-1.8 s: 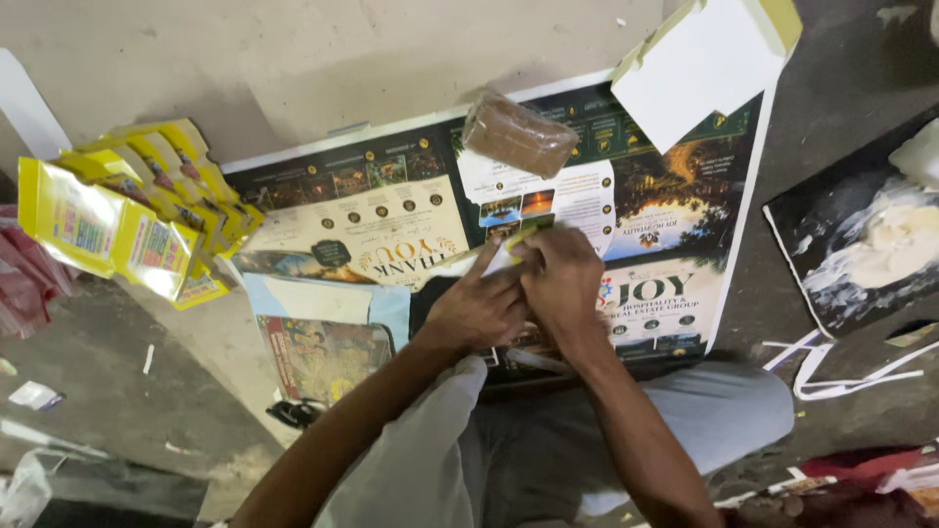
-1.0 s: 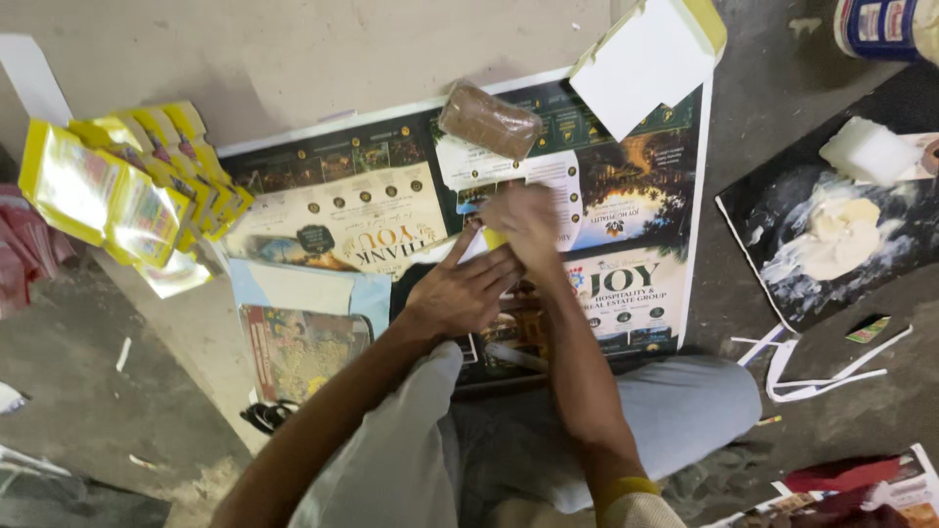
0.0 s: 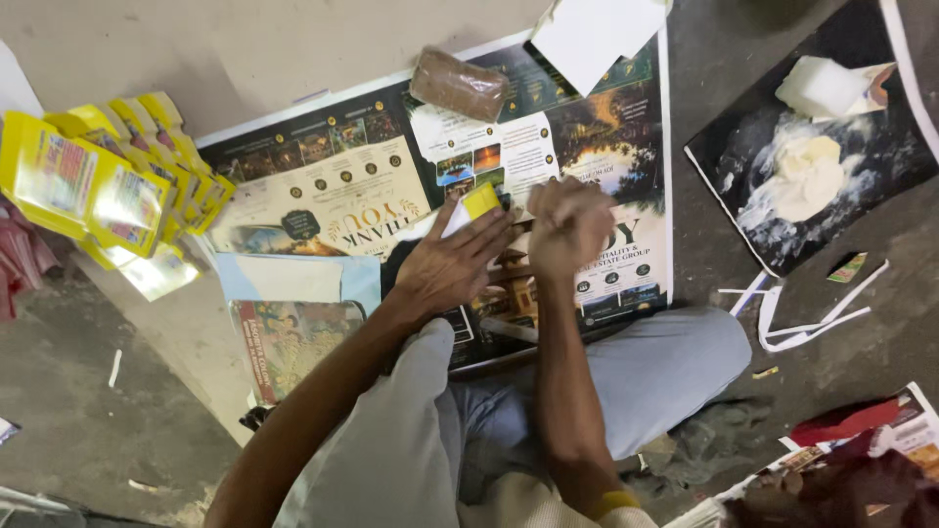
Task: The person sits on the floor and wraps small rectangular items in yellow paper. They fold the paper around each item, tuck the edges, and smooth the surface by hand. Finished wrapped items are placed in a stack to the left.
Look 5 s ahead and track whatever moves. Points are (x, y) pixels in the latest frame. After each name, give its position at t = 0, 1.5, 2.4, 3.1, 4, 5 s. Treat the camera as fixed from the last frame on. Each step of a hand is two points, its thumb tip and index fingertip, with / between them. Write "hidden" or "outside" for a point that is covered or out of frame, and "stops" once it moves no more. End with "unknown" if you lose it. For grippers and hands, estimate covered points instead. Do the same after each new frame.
stack of yellow and white flat cartons: (471, 211) (467, 224) (452, 239) (488, 228) (478, 217) (463, 226)
brown tape-wrapped block: (459, 85) (459, 85) (463, 202) (536, 163) (481, 239) (443, 127)
left hand: (490, 276)/(513, 226) (497, 275)/(512, 235) (504, 285)/(520, 254) (491, 275)/(496, 186) (468, 279)/(493, 185) (502, 277)/(525, 244)
right hand: (601, 209)/(559, 225) (527, 184)/(524, 144) (450, 220)/(438, 197) (516, 156)/(562, 118) (471, 239)/(505, 209) (448, 158)/(424, 121)

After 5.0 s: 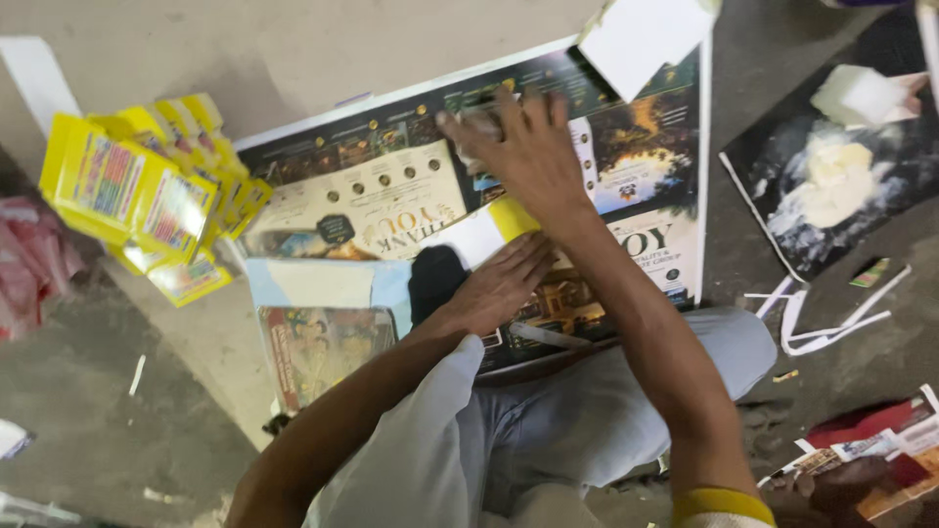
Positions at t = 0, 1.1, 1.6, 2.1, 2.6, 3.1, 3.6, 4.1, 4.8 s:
stack of yellow and white flat cartons: (491, 230) (506, 236) (508, 225) (504, 225) (496, 226) (494, 215) (492, 220) (515, 223) (509, 198)
brown tape-wrapped block: (478, 132) (479, 128) (562, 211) (547, 209) (527, 222) (577, 191) (444, 93) (461, 81) (461, 81)
left hand: (531, 281)/(554, 248) (507, 280)/(507, 193) (503, 283)/(519, 186) (500, 280)/(515, 182) (494, 282)/(517, 183) (537, 288)/(552, 242) (535, 272)/(551, 223) (518, 272)/(528, 198) (436, 237)/(431, 193)
right hand: (483, 162)/(462, 126) (467, 135)/(486, 63) (536, 211)/(587, 181) (519, 222)/(556, 189) (503, 236)/(527, 214) (556, 208)/(603, 161) (447, 135)/(423, 83) (602, 175)/(561, 197) (559, 180)/(556, 172)

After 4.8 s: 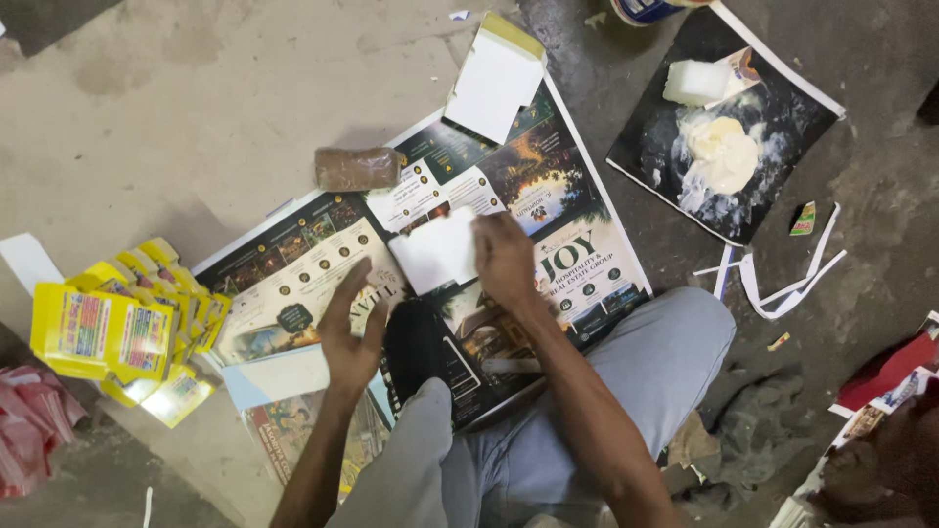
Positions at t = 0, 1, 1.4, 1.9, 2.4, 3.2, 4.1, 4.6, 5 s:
stack of yellow and white flat cartons: (439, 251) (422, 292) (454, 277) (455, 276) (453, 269) (463, 276) stops
left hand: (381, 301)/(365, 265) (397, 277)/(403, 257) (424, 297)/(418, 270) (421, 277)/(422, 255) (424, 279)/(419, 266) (474, 297)/(448, 252) (488, 296)/(475, 246) (493, 289)/(475, 245) (497, 288)/(474, 244)
right hand: (475, 223)/(473, 218) (462, 341)/(482, 277) (482, 284)/(483, 249) (476, 285)/(481, 241) (473, 283)/(498, 222) (484, 294)/(488, 265) (604, 277)/(601, 227) (595, 279)/(594, 239) (586, 285)/(588, 247)

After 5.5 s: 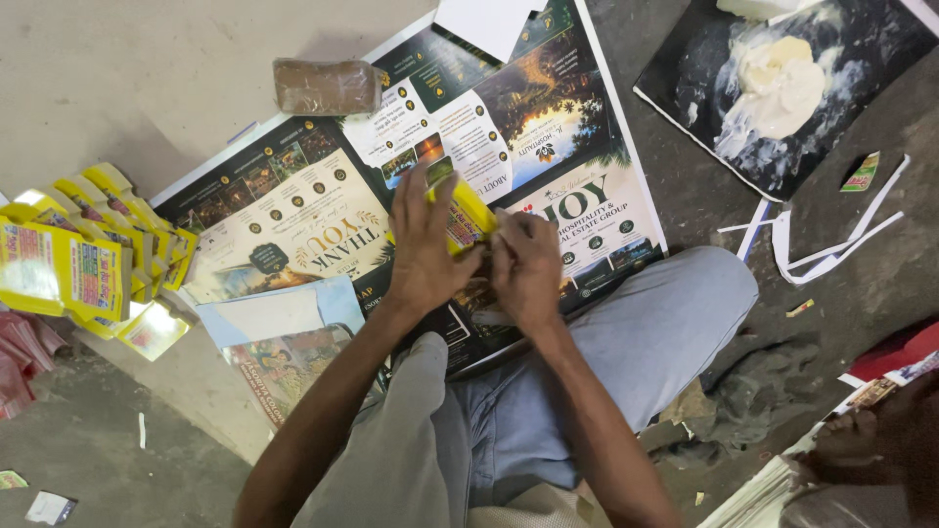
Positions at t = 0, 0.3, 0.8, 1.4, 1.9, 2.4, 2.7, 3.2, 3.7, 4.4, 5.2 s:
left hand: (475, 246)/(451, 177) (442, 229)/(437, 206) (451, 227)/(440, 217) (465, 234)/(440, 216) (466, 236)/(437, 216) (468, 238)/(438, 218) (468, 239)/(437, 216) (469, 241)/(433, 213) (469, 242)/(437, 214) stops
right hand: (497, 237)/(496, 211) (473, 238)/(476, 221) (479, 237)/(484, 221) (479, 236)/(482, 224) (483, 235)/(482, 225) (483, 236)/(482, 223) (483, 236)/(484, 225) (483, 236)/(482, 225) (483, 236)/(484, 224) (476, 260)/(482, 234) (483, 239)/(484, 227)

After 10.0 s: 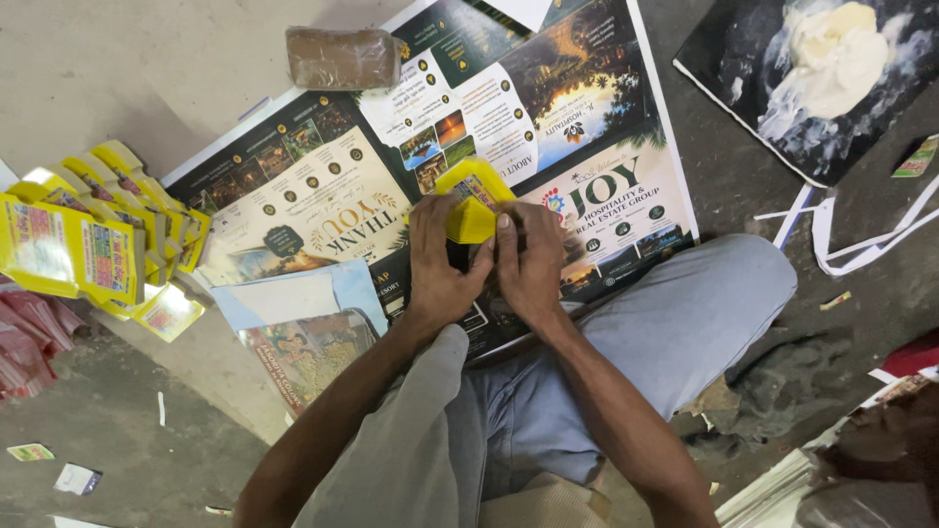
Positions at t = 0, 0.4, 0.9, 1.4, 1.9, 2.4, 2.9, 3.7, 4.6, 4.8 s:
right hand: (503, 218)/(510, 202) (506, 218)/(508, 205) (498, 240)/(505, 211) (501, 220)/(504, 202) stops

